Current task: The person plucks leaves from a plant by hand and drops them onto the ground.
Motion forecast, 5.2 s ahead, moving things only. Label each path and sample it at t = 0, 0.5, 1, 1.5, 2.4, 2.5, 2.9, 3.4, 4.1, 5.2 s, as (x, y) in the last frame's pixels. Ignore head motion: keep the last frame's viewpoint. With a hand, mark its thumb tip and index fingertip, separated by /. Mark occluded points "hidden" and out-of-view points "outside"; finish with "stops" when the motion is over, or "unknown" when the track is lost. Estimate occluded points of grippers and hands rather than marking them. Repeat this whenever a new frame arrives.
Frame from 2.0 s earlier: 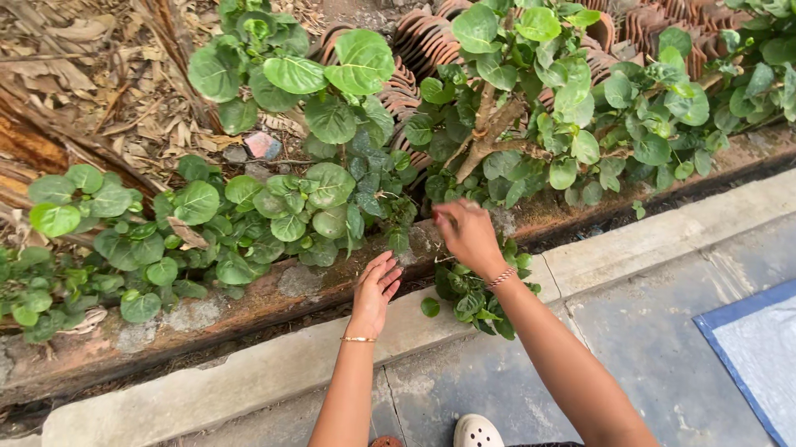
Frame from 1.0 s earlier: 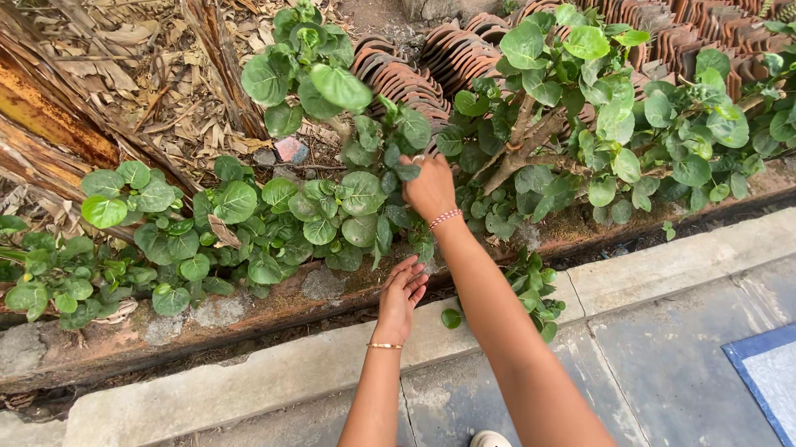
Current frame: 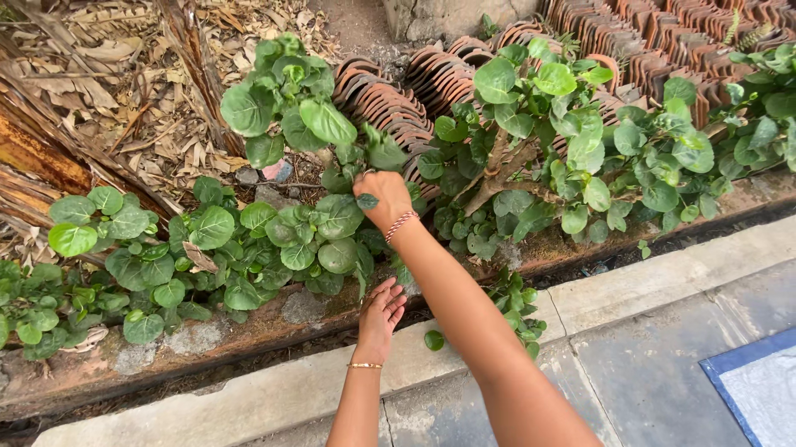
dark green leafy sprig: (367, 211) (366, 252) (484, 294) (493, 321) hidden hidden hidden hidden hidden hidden
left hand: (386, 290)/(393, 281) (387, 305)/(396, 295) (415, 310)/(424, 300) (420, 319)/(425, 308) (642, 363)/(643, 352) (701, 392)/(704, 385) outside outside outside (761, 114)/(756, 109)
right hand: (368, 188)/(368, 188) (402, 231)/(388, 219) (518, 296)/(520, 275) (508, 293)/(507, 263) outside/(733, 442) outside outside unknown

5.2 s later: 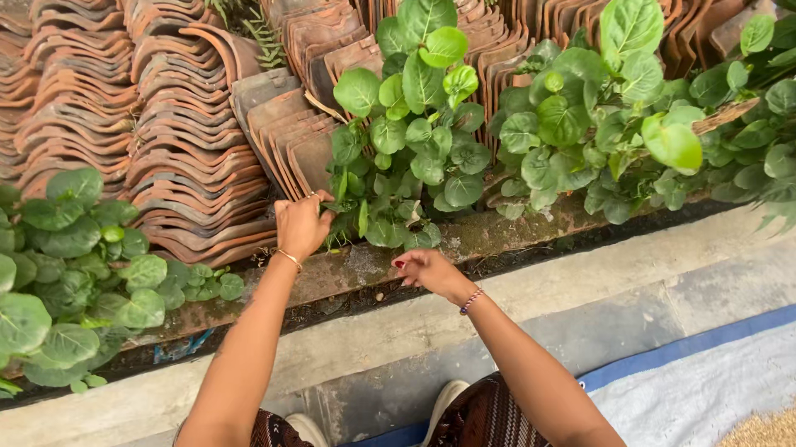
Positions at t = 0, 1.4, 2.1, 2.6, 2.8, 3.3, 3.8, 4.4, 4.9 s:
bunch of round green leaves: (392, 226) (392, 226) (392, 226) (387, 255) (386, 253) (385, 254) (381, 252) (385, 259) (413, 265)
left hand: (333, 212)/(336, 201) (335, 265)/(348, 233) (350, 273)/(353, 258) (368, 288)/(369, 278) (366, 291)/(367, 280) (365, 291)/(371, 279) (367, 293)/(370, 284) (371, 288)/(374, 278) (386, 297)/(383, 278)
right hand: (406, 263)/(395, 261) (425, 227)/(438, 228) (429, 245)/(434, 251) (386, 216)/(400, 218) (387, 218)/(401, 220) (388, 221)/(399, 225) (389, 223)/(395, 229) (399, 222)/(400, 233) (412, 230)/(416, 239)

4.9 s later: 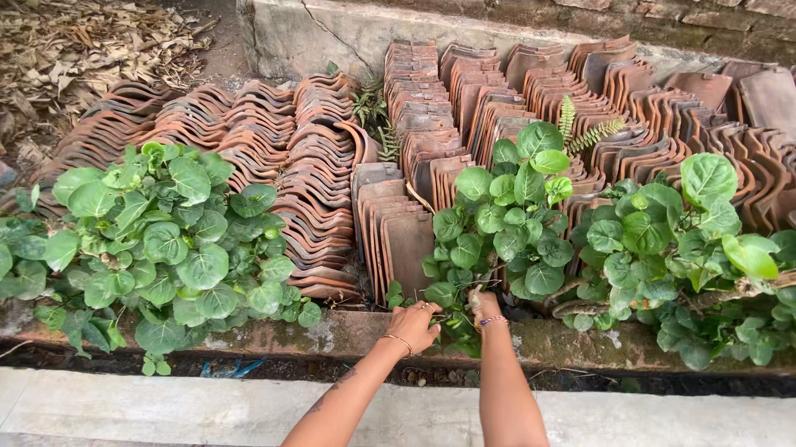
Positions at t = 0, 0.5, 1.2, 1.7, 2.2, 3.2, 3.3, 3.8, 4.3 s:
bunch of round green leaves: (458, 320) (497, 342) outside outside outside (366, 252) (378, 249) (411, 213) (426, 228)
left hand: (435, 330)/(436, 311) (425, 327)/(426, 323) outside outside outside (380, 251)/(382, 245) (390, 246)/(393, 248) (414, 210)/(416, 222) (430, 223)/(419, 249)
right hand: (462, 289)/(464, 300) (512, 283)/(515, 286) outside outside outside (403, 234)/(396, 219) (429, 245)/(422, 232) (495, 248)/(494, 230) (479, 261)/(479, 263)

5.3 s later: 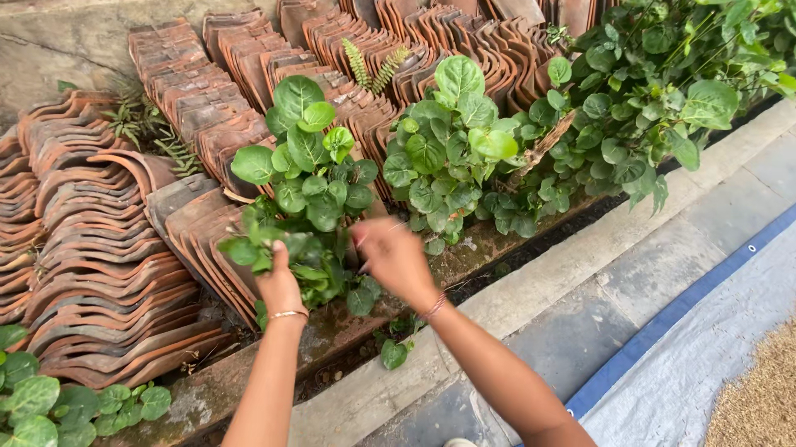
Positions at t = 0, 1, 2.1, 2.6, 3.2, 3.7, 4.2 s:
bunch of round green leaves: (284, 255) (349, 276) (400, 342) (403, 335) stops
left hand: (278, 241)/(281, 244) (350, 255)/(345, 250) (418, 349)/(397, 325) (462, 303)/(481, 311) (546, 263)/(541, 237) (560, 220)/(558, 216) (545, 243)/(536, 237)
right hand: (370, 246)/(359, 235) (456, 194)/(460, 187) (472, 322)/(468, 284) (429, 318)/(425, 289) (534, 250)/(535, 241) (590, 179)/(602, 157) (581, 222)/(574, 208)

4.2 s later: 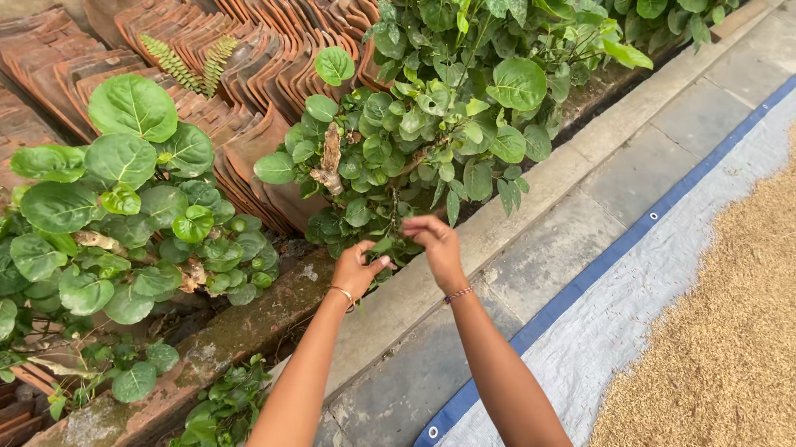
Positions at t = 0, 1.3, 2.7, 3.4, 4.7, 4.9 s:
woody twig with leaves: hidden hidden hidden hidden (322, 245) (267, 314)
left hand: (387, 261)/(383, 251) (386, 241)/(395, 234) (331, 228)/(341, 225) (334, 240)/(343, 239) (314, 255)/(313, 264) (261, 335)/(257, 335)
right hand: (415, 235)/(405, 220) (450, 206)/(453, 192) (395, 208)/(393, 202) (397, 211)/(396, 195) (340, 174)/(324, 188) (281, 269)/(293, 277)

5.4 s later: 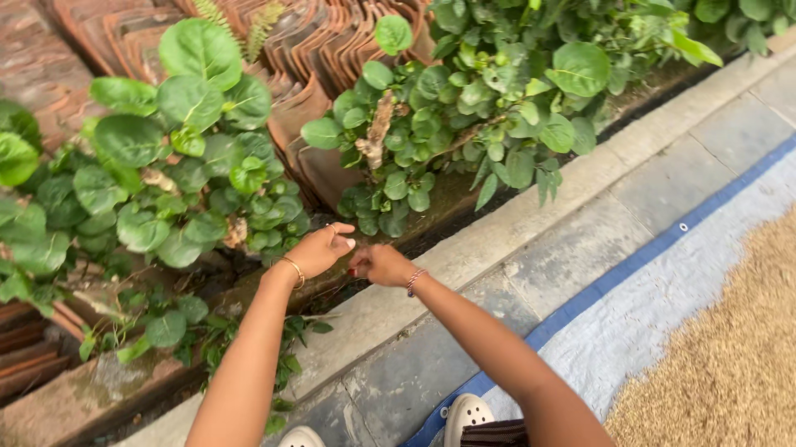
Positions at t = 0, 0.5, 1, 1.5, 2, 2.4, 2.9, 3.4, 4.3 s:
thin vine with green leaves: hidden (569, 132) (554, 186) (478, 249) (485, 246) (478, 246) (484, 277) (396, 305) (325, 303)
left hand: (353, 246)/(352, 233) (435, 217)/(444, 209) (509, 197)/(491, 193) (462, 249)/(458, 249) (475, 251)/(470, 253) (470, 255)/(472, 249) (477, 295)/(475, 297) (406, 250)/(404, 251) (411, 278)/(403, 252)
right hand: (356, 273)/(353, 267) (549, 125)/(540, 154) (519, 213)/(514, 214) (534, 208)/(533, 206) (462, 171)/(464, 171) (458, 164)/(458, 158) (469, 206)/(465, 204) (416, 229)/(408, 230) (494, 162)/(493, 160)

